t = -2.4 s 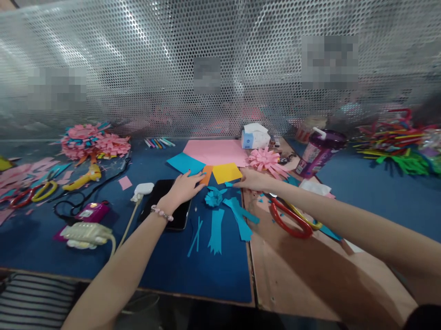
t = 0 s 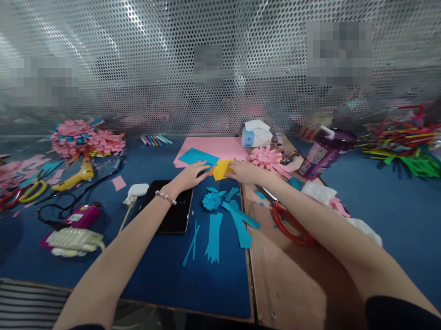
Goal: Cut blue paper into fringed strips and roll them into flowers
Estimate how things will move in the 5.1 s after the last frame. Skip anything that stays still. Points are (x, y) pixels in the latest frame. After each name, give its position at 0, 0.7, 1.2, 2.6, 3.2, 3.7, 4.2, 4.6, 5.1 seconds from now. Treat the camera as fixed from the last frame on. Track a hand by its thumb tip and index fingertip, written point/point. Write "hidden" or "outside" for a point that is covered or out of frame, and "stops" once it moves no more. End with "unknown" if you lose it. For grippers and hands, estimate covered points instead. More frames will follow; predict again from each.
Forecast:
yellow hot glue gun: (79, 175) (79, 175) (79, 175) (79, 175) (105, 153) (128, 134) (213, 136) (223, 139) (262, 168)
left hand: (209, 175)/(211, 166) (196, 179)/(200, 164) (195, 181)/(202, 168) unknown
right hand: (225, 176)/(226, 172) (228, 170)/(239, 174) (230, 191)/(249, 194) (297, 188)/(300, 187) unknown

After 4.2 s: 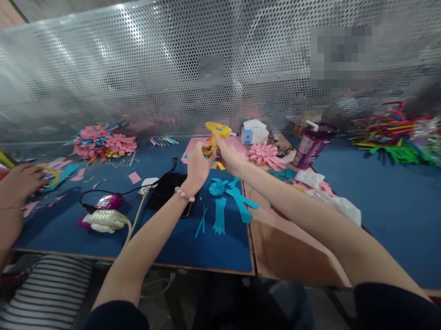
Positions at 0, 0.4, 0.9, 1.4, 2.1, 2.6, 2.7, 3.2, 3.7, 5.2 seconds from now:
yellow hot glue gun: (217, 132) (227, 134) (261, 154) (271, 157) (261, 164) (243, 186) stops
small blue paper strip: hidden hidden hidden hidden (218, 169) (210, 177) stops
left hand: (215, 150)/(210, 148) (210, 187)/(212, 186) (236, 179)/(235, 174) (240, 181)/(238, 176) (225, 166)/(220, 168) (206, 173)/(199, 178) (207, 174)/(201, 179) (209, 176)/(202, 180) (209, 176)/(201, 180) (208, 174)/(197, 178)
right hand: (213, 135)/(206, 144) (220, 138)/(218, 141) (254, 153)/(249, 159) (265, 157)/(258, 163) (246, 167)/(248, 172) (229, 189)/(233, 199) (228, 190)/(234, 201) stops

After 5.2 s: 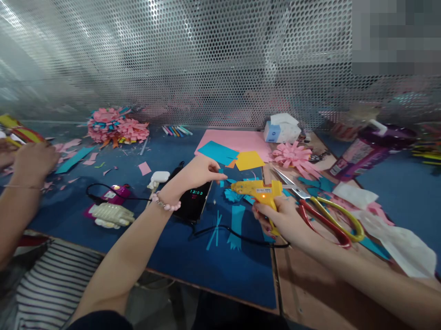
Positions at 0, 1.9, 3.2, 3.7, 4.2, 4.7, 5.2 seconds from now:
yellow hot glue gun: (261, 192) (136, 161) stops
small blue paper strip: (231, 181) (226, 165) (265, 244) (265, 247) stops
left hand: (228, 177)/(214, 181) (230, 159)/(219, 160) (264, 243)/(261, 240) (261, 242)/(262, 243) (258, 242)/(267, 245) (260, 245)/(268, 246) (261, 246)/(268, 246)

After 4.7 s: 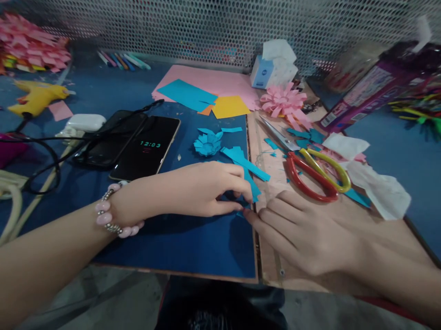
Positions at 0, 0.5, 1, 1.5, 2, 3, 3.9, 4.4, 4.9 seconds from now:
small blue paper strip: (242, 212) (243, 211) (244, 209) (243, 211) (244, 209) (250, 206) (277, 214) (276, 214) (280, 198)
left hand: (239, 206)/(250, 206) (240, 207)/(249, 206) (239, 205)/(250, 207) (241, 207)/(251, 206) (240, 202)/(250, 205) (241, 160)/(250, 143) (265, 229)/(291, 211) (268, 223)/(293, 213) (273, 211)/(290, 198)
right hand: (265, 229)/(246, 217) (266, 231)/(248, 217) (266, 229)/(248, 218) (268, 212)/(251, 217) (269, 208)/(252, 208) (259, 209)/(251, 203) (284, 219)/(271, 210) (280, 214)/(265, 209) (295, 207)/(303, 185)

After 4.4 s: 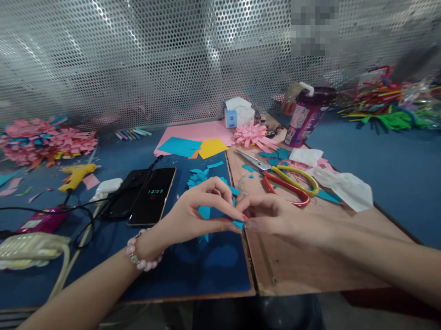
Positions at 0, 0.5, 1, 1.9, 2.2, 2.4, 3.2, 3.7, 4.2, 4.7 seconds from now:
small blue paper strip: (239, 224) (236, 212) (240, 217) (240, 219) (240, 219) (240, 219) (241, 217) stops
left hand: (236, 232)/(245, 220) (234, 221)/(239, 210) (238, 227)/(244, 217) (240, 228)/(247, 220) (241, 228)/(247, 220) (240, 228)/(247, 220) (240, 222)/(245, 215) stops
right hand: (240, 223)/(235, 222) (251, 216)/(247, 200) (248, 219)/(247, 215) (249, 218)/(246, 220) (249, 219)/(246, 221) (250, 220)/(247, 221) (250, 217)/(247, 217) stops

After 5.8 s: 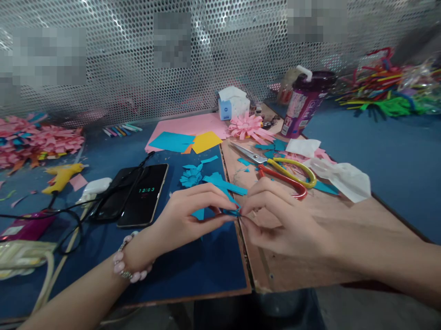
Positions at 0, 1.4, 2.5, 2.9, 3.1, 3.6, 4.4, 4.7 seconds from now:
left hand: (234, 222)/(238, 212) (232, 221)/(238, 209) (229, 217)/(236, 199) (229, 218)/(233, 201) (227, 218)/(234, 200) (230, 221)/(240, 208) (231, 223)/(243, 213) (231, 223)/(243, 212)
right hand: (247, 213)/(243, 216) (247, 212)/(245, 215) (248, 208)/(245, 215) (246, 214)/(240, 206) (248, 214)/(242, 208) (257, 219)/(251, 215) (250, 225)/(250, 219) (246, 245)/(250, 212)

